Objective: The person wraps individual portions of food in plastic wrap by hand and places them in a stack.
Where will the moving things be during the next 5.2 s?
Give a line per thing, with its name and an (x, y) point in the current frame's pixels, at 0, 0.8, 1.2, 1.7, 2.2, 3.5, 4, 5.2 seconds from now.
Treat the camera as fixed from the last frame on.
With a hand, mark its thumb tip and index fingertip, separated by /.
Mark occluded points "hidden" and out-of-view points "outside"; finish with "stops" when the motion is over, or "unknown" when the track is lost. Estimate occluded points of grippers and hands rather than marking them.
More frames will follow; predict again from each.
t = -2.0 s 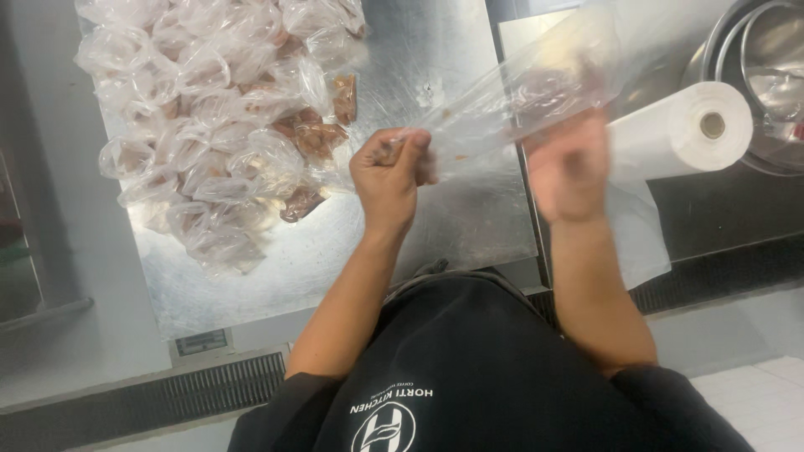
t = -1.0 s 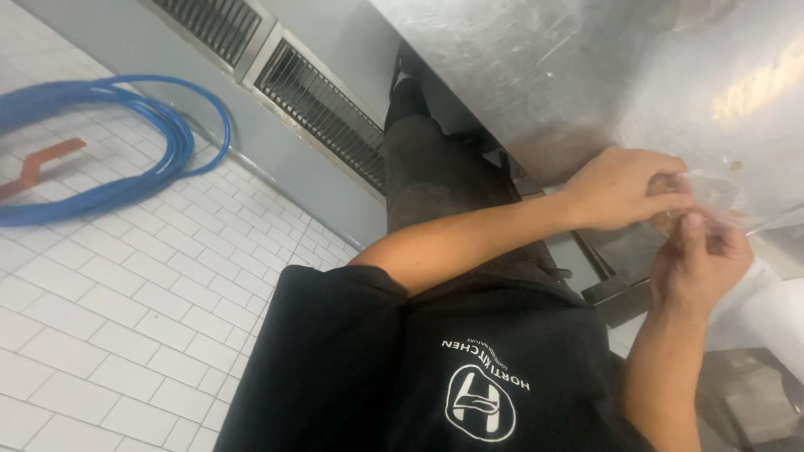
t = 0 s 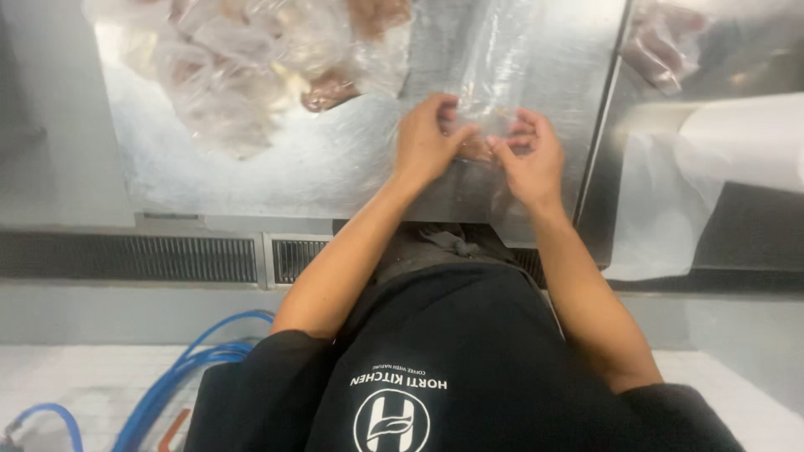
plastic-wrapped brown food portion: (475, 146) (480, 129) (477, 122) (484, 117) (496, 100) (500, 81) (510, 73) (706, 16)
plastic-wrapped brown food portion: outside outside outside outside outside outside outside (503, 110)
left hand: (474, 129)/(453, 103) (466, 128)/(465, 113) (459, 128)/(458, 114) (464, 135)/(470, 114) (479, 109)/(481, 94) (486, 87)/(484, 69) (494, 63)/(495, 43) (522, 89)/(524, 65)
right hand: (494, 142)/(516, 116) (492, 142)/(495, 131) (488, 132)/(494, 124) (492, 126)/(501, 113) (505, 104)/(509, 97) (506, 86)/(511, 81) (509, 93)/(521, 75) (539, 68)/(567, 62)

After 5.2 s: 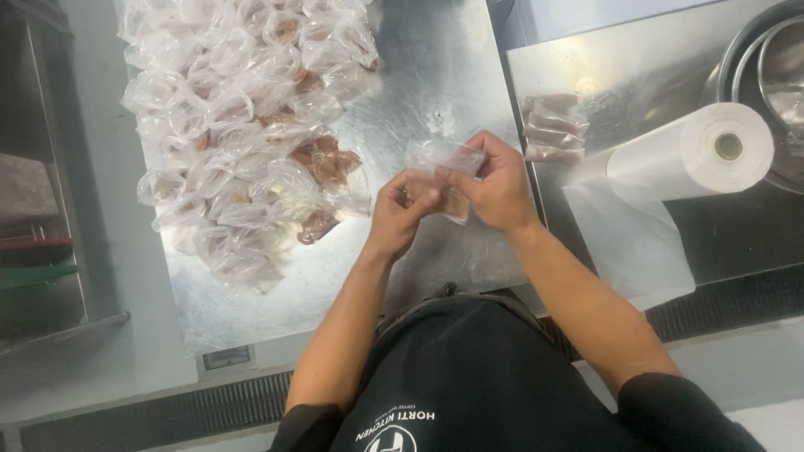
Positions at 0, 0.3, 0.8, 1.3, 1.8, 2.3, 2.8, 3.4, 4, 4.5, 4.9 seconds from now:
plastic-wrapped brown food portion: (446, 198) (407, 179) (389, 186) (432, 186) (445, 189) (449, 194) (452, 191) (454, 177) (447, 169) (451, 165) (440, 170)
left hand: (435, 185)/(435, 168) (431, 186)/(416, 160) (412, 169)/(404, 180) (413, 160)/(422, 162) (423, 186)/(403, 170) (441, 195)/(436, 188) (442, 191)/(436, 180) (443, 177)/(439, 167) (441, 173)/(436, 164) (446, 142)/(437, 119) (455, 110)/(447, 112)
right hand: (439, 170)/(457, 160) (463, 182)/(470, 158) (555, 109)/(569, 95) (454, 203)/(451, 171) (461, 185)/(483, 150) (466, 188)/(461, 178) (464, 190)/(466, 177) (465, 173)/(467, 168) (458, 177)/(460, 168) (453, 175)/(453, 164) (454, 175)/(453, 167)

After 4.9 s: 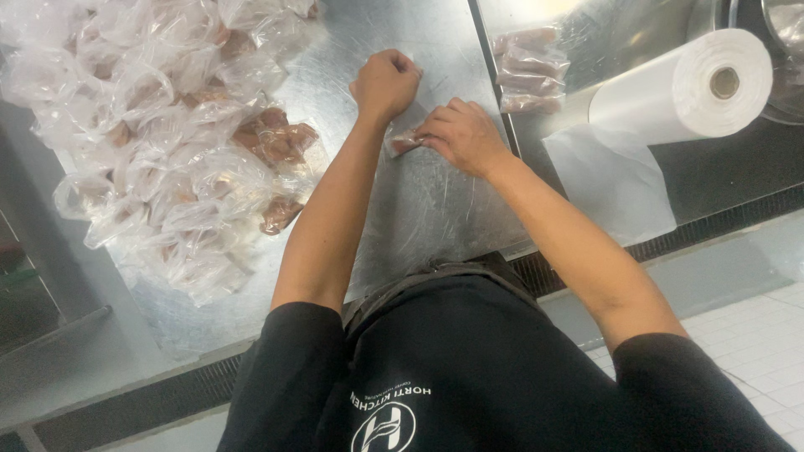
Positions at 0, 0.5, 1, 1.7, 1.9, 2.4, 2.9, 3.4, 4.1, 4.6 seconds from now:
plastic-wrapped brown food portion: (408, 142) (412, 129) (411, 121) (410, 99) (450, 77) (527, 51) (534, 49) stops
plastic-wrapped brown food portion: (289, 141) (289, 141) (289, 141) (289, 141) (289, 141) (297, 138) (351, 140) (391, 175) (411, 216) (421, 183)
left hand: (417, 65)/(409, 68) (405, 141)/(403, 129) (408, 125)/(398, 115) (397, 99)/(392, 86) (386, 106)/(372, 94) (310, 148)/(276, 117) (347, 148)/(337, 149) (405, 162)/(399, 157) (412, 179)/(414, 178) (408, 152)/(408, 145)
right hand: (424, 145)/(422, 136) (420, 131)/(418, 118) (420, 123)/(420, 113) (409, 112)/(407, 93) (454, 85)/(459, 74) (527, 61)/(535, 33) (385, 154)/(395, 122) (427, 154)/(422, 136) (508, 41)/(526, 52) (523, 157)/(491, 77)

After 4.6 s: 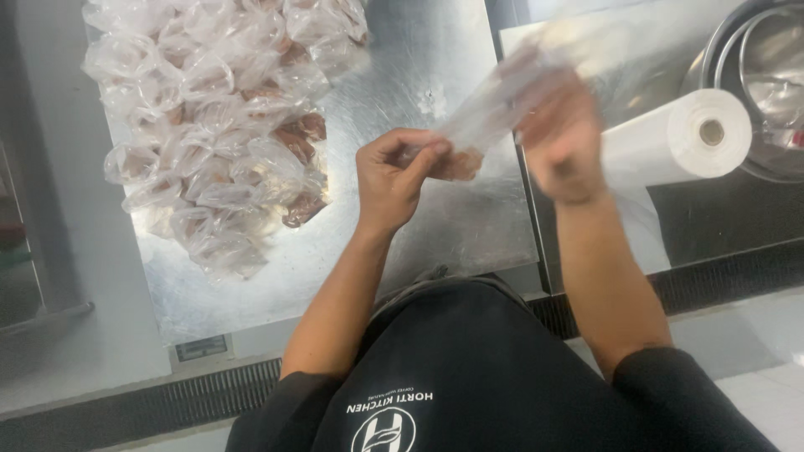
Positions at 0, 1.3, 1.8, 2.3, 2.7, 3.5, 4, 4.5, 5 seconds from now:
plastic-wrapped brown food portion: (455, 164) (418, 194) (427, 197) (426, 188) (428, 180) (423, 157) (417, 146) (412, 142) (413, 139)
left hand: (441, 145)/(442, 140) (424, 173)/(419, 178) (419, 187)/(414, 188) (413, 212)/(408, 189) (411, 182)/(407, 178) (411, 158)/(407, 148) (406, 141)/(402, 138) (426, 101)/(412, 87) (415, 137)/(400, 118)
right hand: (551, 135)/(527, 74) outside (443, 190)/(440, 191) (440, 208)/(444, 181) (439, 174)/(441, 166) (425, 170)/(430, 155) (424, 155)/(423, 143) (417, 153)/(415, 140) (415, 144)/(416, 132)

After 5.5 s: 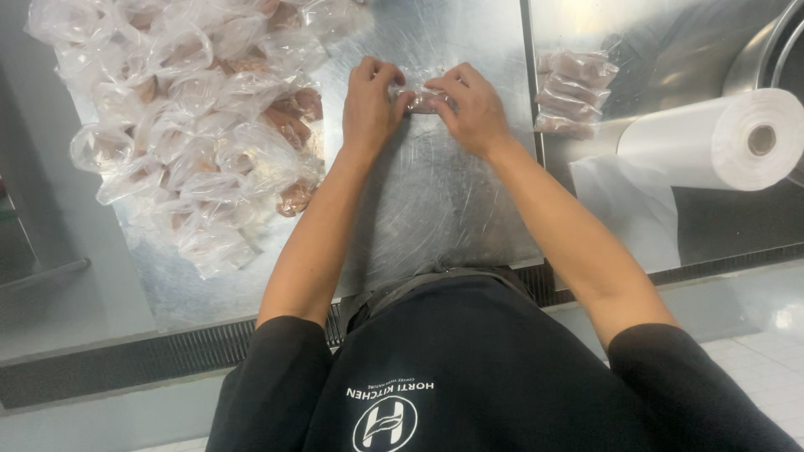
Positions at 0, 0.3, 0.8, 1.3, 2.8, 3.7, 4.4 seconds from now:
plastic-wrapped brown food portion: (422, 102) (421, 100) (455, 57) (568, 36) (579, 45) stops
plastic-wrapped brown food portion: (284, 18) (284, 18) (284, 18) (293, 15) (335, 158) (431, 177) (440, 181)
left hand: (410, 96)/(398, 82) (418, 106)/(411, 94) (412, 70)/(398, 52) (328, 20)/(316, 19) (369, 133)/(350, 158) (409, 150)/(407, 146) (437, 165)/(429, 162)
right hand: (432, 106)/(429, 93) (432, 108)/(434, 95) (462, 67)/(464, 52) (589, 33)/outside (661, 78)/(699, 21) (462, 163)/(460, 137) (459, 161)/(455, 152)

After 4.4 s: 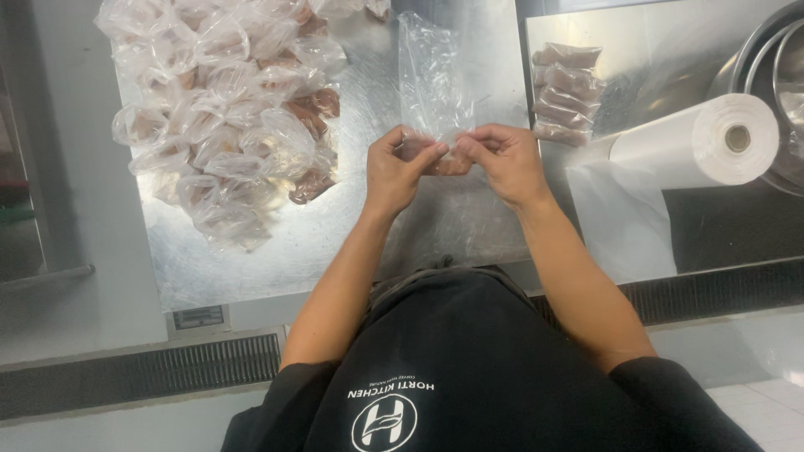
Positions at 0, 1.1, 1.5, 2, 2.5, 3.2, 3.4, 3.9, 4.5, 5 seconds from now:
plastic-wrapped brown food portion: (442, 161) (432, 151) (434, 146) (427, 155) (424, 175) (422, 176) (424, 180) (428, 165) (428, 153) (425, 145)
left hand: (440, 146)/(433, 145) (425, 146)/(418, 132) (427, 150)/(420, 144) (424, 148)/(408, 150) (418, 82)/(412, 91) (435, 127)/(436, 94) (433, 122)/(423, 104) (417, 171)/(413, 163) (415, 163)/(410, 151) (418, 159)/(411, 145)
right hand: (460, 144)/(457, 137) (444, 157)/(446, 147) (443, 154)/(446, 140) (433, 169)/(434, 155) (436, 183)/(436, 170) (433, 185)/(437, 174) (436, 183)/(439, 171) (444, 165)/(445, 158) (439, 162)/(443, 148) (436, 146)/(438, 137)

